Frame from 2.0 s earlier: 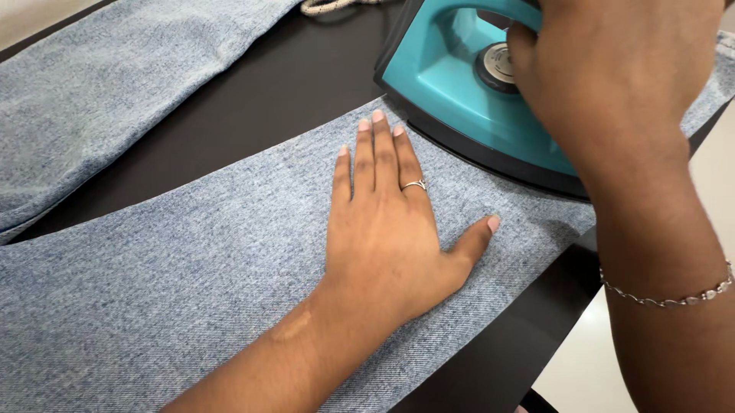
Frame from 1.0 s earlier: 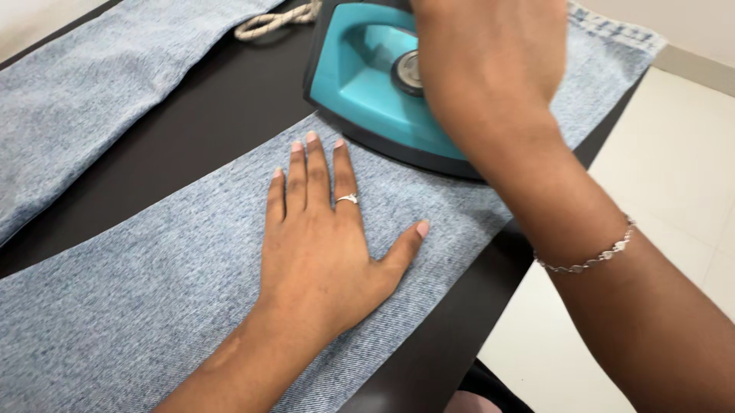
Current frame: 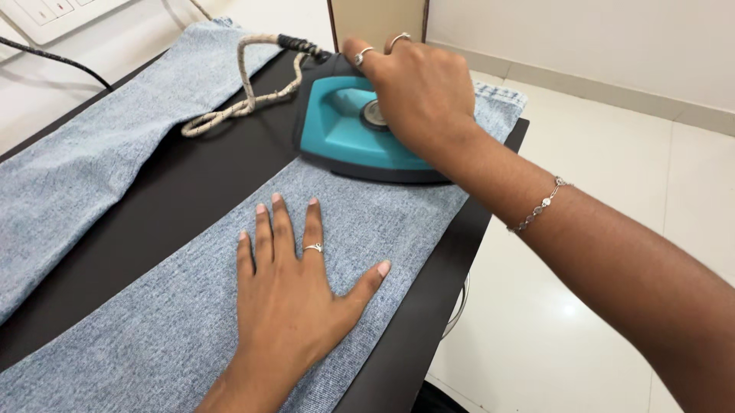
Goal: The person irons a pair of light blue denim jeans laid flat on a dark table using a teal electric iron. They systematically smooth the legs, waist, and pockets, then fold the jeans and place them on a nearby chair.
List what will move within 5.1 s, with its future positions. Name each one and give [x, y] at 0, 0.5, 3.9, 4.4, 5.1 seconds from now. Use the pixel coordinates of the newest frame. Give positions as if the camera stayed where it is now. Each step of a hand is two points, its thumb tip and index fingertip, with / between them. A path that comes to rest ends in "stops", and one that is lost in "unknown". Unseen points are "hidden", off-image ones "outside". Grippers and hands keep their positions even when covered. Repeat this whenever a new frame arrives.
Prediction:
teal electric iron: [379, 124] [421, 74] [393, 160] [347, 177] [308, 221]
left hand: [383, 269]/[306, 200] [378, 247]/[306, 183] [316, 320]/[234, 253] [255, 316]/[179, 252] [172, 318]/[145, 262]
right hand: [381, 71]/[358, 44] [423, 46]/outside [371, 72]/[374, 88] [344, 77]/[346, 106] [238, 121]/[269, 131]

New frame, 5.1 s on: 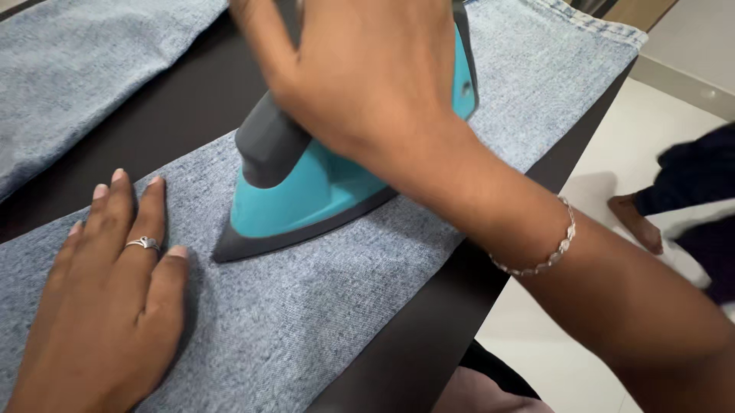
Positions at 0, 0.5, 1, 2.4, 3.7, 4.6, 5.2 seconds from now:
teal electric iron: [339, 155] [322, 161] [233, 207] outside outside outside outside
left hand: [175, 253]/[143, 189] [168, 255]/[123, 193] [25, 336]/outside outside outside outside outside
right hand: outside/[296, 25] [222, 97]/[276, 69] [200, 230]/[182, 103] outside outside outside unknown

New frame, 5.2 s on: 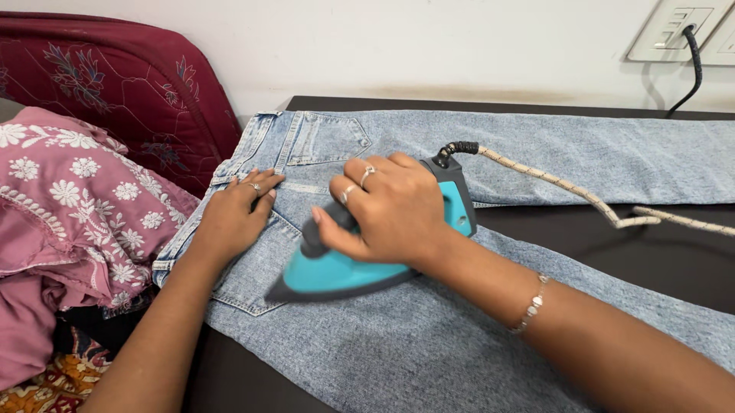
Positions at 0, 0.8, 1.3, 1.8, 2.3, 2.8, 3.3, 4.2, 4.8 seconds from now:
teal electric iron: [367, 247] [375, 248] [421, 276] [411, 259] [406, 269] [519, 290] [388, 226] [498, 294] [367, 252]
left hand: [272, 196]/[281, 177] [269, 191]/[279, 176] [285, 188]/[281, 172] [315, 216]/[311, 180] [306, 193]/[291, 178] [309, 198]/[288, 170] [268, 196]/[278, 177] [265, 195]/[273, 181] [250, 192]/[263, 179]
right hand: [314, 214]/[342, 196] [347, 205]/[362, 198] [406, 261]/[414, 244] [394, 216]/[397, 207] [351, 241]/[371, 224] [503, 266]/[518, 249] [351, 144]/[359, 146] [494, 234]/[506, 239] [322, 209]/[330, 201]

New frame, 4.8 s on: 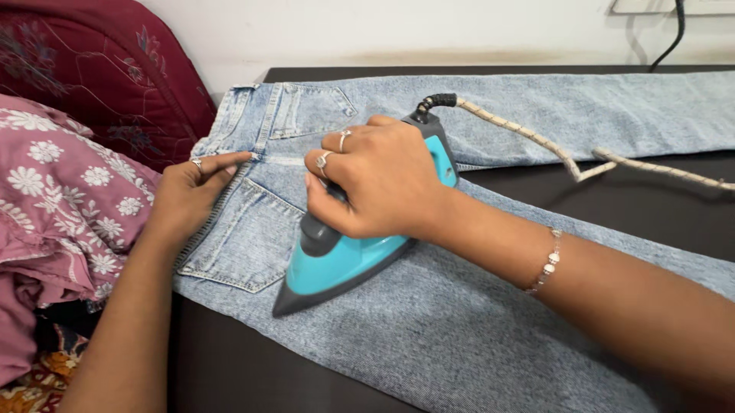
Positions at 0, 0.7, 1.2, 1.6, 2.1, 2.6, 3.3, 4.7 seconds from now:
teal electric iron: [362, 224] [381, 240] [289, 226] [283, 209] [284, 212] [288, 210] [300, 209] [305, 197]
light blue denim jeans: [431, 270] [348, 183] [420, 194] [414, 188] [411, 186] [409, 188] [408, 183] [422, 186]
left hand: [235, 173]/[247, 158] [209, 179]/[198, 173] [203, 190]/[212, 222] [191, 193]/[202, 225] [173, 188]/[193, 211] [162, 190]/[191, 208] [166, 189]/[194, 201] [179, 197]/[186, 215]
right hand: [311, 182]/[319, 173] [370, 207]/[376, 204] [233, 186]/[243, 178] [208, 170]/[218, 155] [212, 178]/[228, 164] [215, 179]/[219, 157] [256, 185]/[262, 171] [229, 144]/[268, 152]

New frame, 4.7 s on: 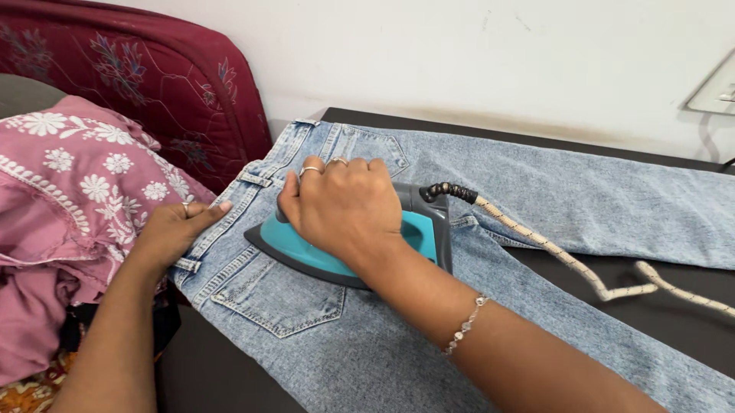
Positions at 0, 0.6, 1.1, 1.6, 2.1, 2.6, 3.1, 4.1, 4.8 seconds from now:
teal electric iron: [350, 235] [358, 241] [358, 223] [339, 225] [441, 141] [431, 154] [424, 151] [444, 146] [459, 152]
light blue denim jeans: [469, 247] [475, 250] [466, 248] [452, 242] [446, 240] [455, 240] [446, 233] stops
left hand: [227, 209]/[228, 226] [230, 209]/[219, 230] [217, 204]/[221, 221] [223, 198]/[221, 217] [294, 144]/[272, 147] [302, 144]/[283, 161] [306, 134]/[286, 140] [299, 134]/[282, 132] [361, 131]/[336, 118]
right hand: [292, 175]/[324, 186] [301, 184]/[329, 193] [303, 162]/[332, 164] [275, 162]/[312, 171] [391, 137]/[404, 118] [402, 112]/[414, 107] [384, 96]/[410, 107] [416, 76]/[432, 95] [433, 92]/[449, 110]

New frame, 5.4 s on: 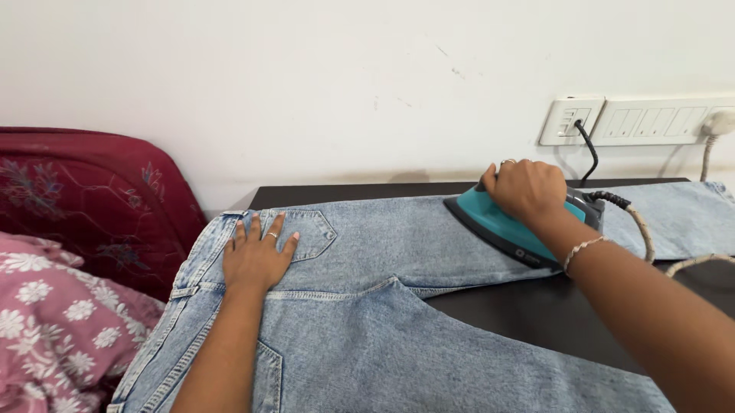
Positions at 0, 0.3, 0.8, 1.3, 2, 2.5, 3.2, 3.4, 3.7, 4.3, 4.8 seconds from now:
teal electric iron: [523, 224] [471, 226] [438, 268] [570, 238] [437, 243] [587, 239] [571, 255] [613, 259] [617, 254] outside [679, 234]
light blue denim jeans: [385, 304] [373, 322] [351, 334] [404, 321] stops
left hand: [295, 237]/[279, 215] [284, 263]/[267, 238] [254, 269]/[236, 245] [268, 254]/[251, 252] [303, 233]/[295, 225] [409, 240]/[385, 225] [416, 249]/[388, 238] [427, 253]/[401, 243] [509, 231]/[486, 211] [533, 245]/[506, 222] [535, 248]/[515, 225]
right hand: [491, 168]/[512, 185] [428, 198]/[437, 190] [412, 246]/[408, 234] [534, 203]/[540, 196] [384, 192]/[418, 206] [533, 181]/[574, 200] [520, 220]/[556, 205] [566, 234]/[609, 215] [572, 223]/[619, 204] [689, 221]/outside [641, 202]/[688, 192]

